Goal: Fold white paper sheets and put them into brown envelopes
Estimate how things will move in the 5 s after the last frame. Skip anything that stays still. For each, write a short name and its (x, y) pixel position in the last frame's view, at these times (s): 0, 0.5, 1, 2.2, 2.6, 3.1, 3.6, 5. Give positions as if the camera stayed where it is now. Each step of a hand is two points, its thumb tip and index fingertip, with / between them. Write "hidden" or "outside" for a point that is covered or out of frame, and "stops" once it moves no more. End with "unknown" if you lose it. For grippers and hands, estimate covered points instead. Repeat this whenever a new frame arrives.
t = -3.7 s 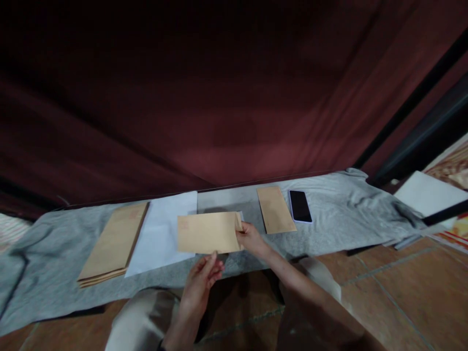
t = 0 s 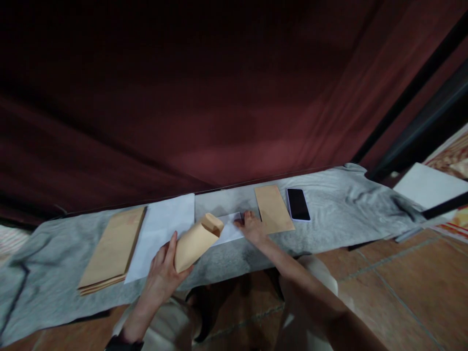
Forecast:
brown envelope: (195, 245) (194, 247) (196, 246) (199, 245) (205, 245) (212, 243) (214, 242) (217, 221)
folded white paper: (229, 227) (228, 226) (230, 218) (231, 228) (231, 233) (234, 229) (234, 231) hidden
left hand: (189, 261)/(174, 234) (187, 262)/(176, 236) (190, 262)/(175, 235) (197, 263)/(182, 236) (202, 263)/(188, 235) (207, 261)/(196, 231) (210, 260)/(198, 230) (222, 240)/(224, 240)
right hand: (237, 223)/(242, 217) (235, 229)/(242, 220) (244, 216)/(244, 214) (239, 226)/(246, 231) (231, 232)/(238, 239) (232, 233)/(233, 241) (234, 233)/(229, 238) unknown

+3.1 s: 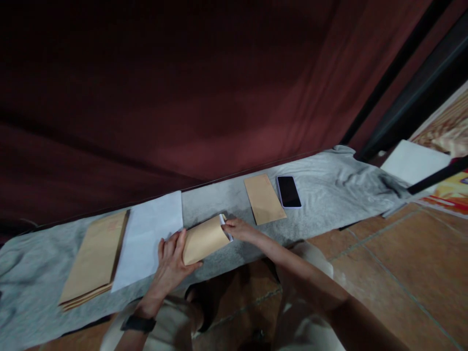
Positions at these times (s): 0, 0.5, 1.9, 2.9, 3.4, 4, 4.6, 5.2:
brown envelope: (203, 241) (204, 240) (205, 217) (215, 228) stops
left hand: (199, 259)/(183, 231) (201, 258)/(186, 229) (212, 236)/(214, 236) (205, 225)/(204, 224) (222, 208)/(221, 197) (234, 243)/(236, 225) (236, 265)/(241, 246) (221, 218)/(221, 205)

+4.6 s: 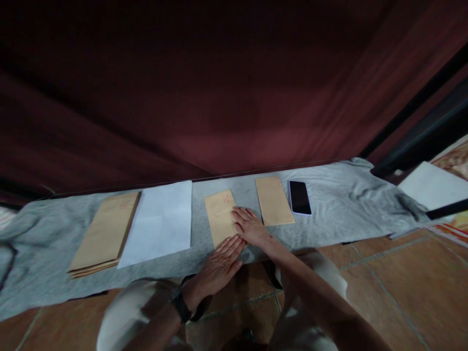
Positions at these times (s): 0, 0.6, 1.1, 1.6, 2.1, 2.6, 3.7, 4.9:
left hand: (240, 262)/(247, 244) (228, 213)/(230, 200) (230, 255)/(231, 234) (219, 249)/(220, 229) (219, 249)/(217, 229) (218, 249)/(216, 230) (230, 267)/(230, 248) (229, 262)/(231, 245)
right hand: (236, 225)/(231, 214) (235, 226)/(231, 213) (240, 252)/(231, 228) (224, 263)/(219, 242) (240, 261)/(238, 236) (226, 272)/(223, 249) (240, 258)/(242, 240) (241, 256)/(241, 240)

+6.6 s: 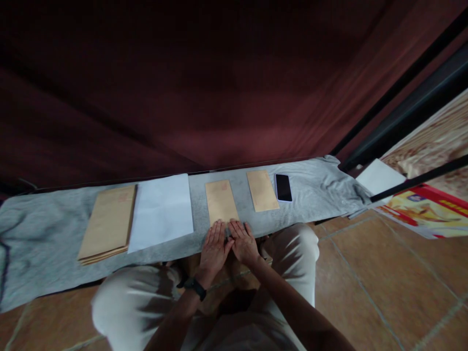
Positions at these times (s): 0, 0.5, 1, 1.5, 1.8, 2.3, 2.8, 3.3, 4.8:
left hand: (231, 241)/(225, 224) (229, 243)/(225, 226) (229, 243)/(225, 226) (222, 238)/(222, 225) (221, 208)/(221, 196) (226, 203)/(230, 195) (223, 228)/(228, 216) (223, 242)/(224, 225) unknown
right hand: (230, 239)/(228, 224) (228, 213)/(225, 202) (220, 207)/(218, 197) (225, 235)/(222, 220) (223, 236)/(222, 220) (223, 236)/(221, 220) (226, 232)/(225, 218) (228, 239)/(226, 224) (231, 229)/(230, 217)

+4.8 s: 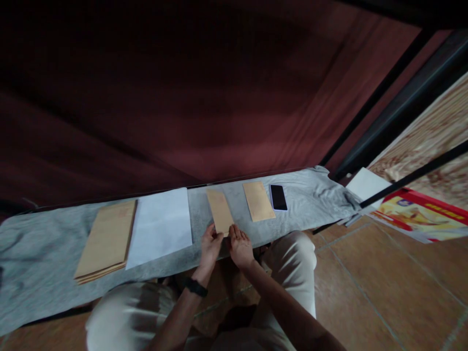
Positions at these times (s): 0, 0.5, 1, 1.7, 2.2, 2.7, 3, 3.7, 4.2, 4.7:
brown envelope: (220, 212) (230, 214) (225, 217) stops
right hand: (230, 240)/(228, 228) (235, 231)/(233, 238) (236, 240)/(233, 239) (239, 248)/(233, 237) (239, 248)/(233, 237) (243, 248)/(236, 235) (242, 246)/(238, 233) (241, 250)/(236, 237) (231, 256)/(226, 242) (239, 252)/(235, 239)

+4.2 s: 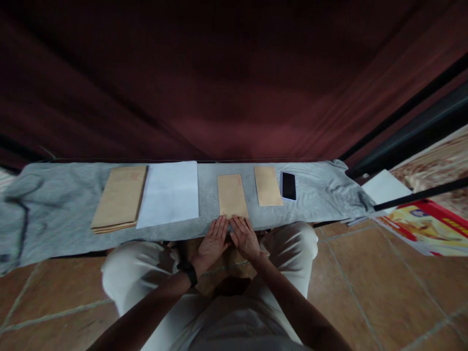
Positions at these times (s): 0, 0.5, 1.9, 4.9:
brown envelope: (232, 196) (232, 197) (232, 196) (267, 183)
left hand: (227, 240)/(228, 221) (230, 243)/(229, 222) (230, 231)/(228, 218) (261, 202)/(259, 197)
right hand: (234, 233)/(231, 220) (242, 231)/(239, 218) (247, 226)/(244, 216) (274, 201)/(272, 206)

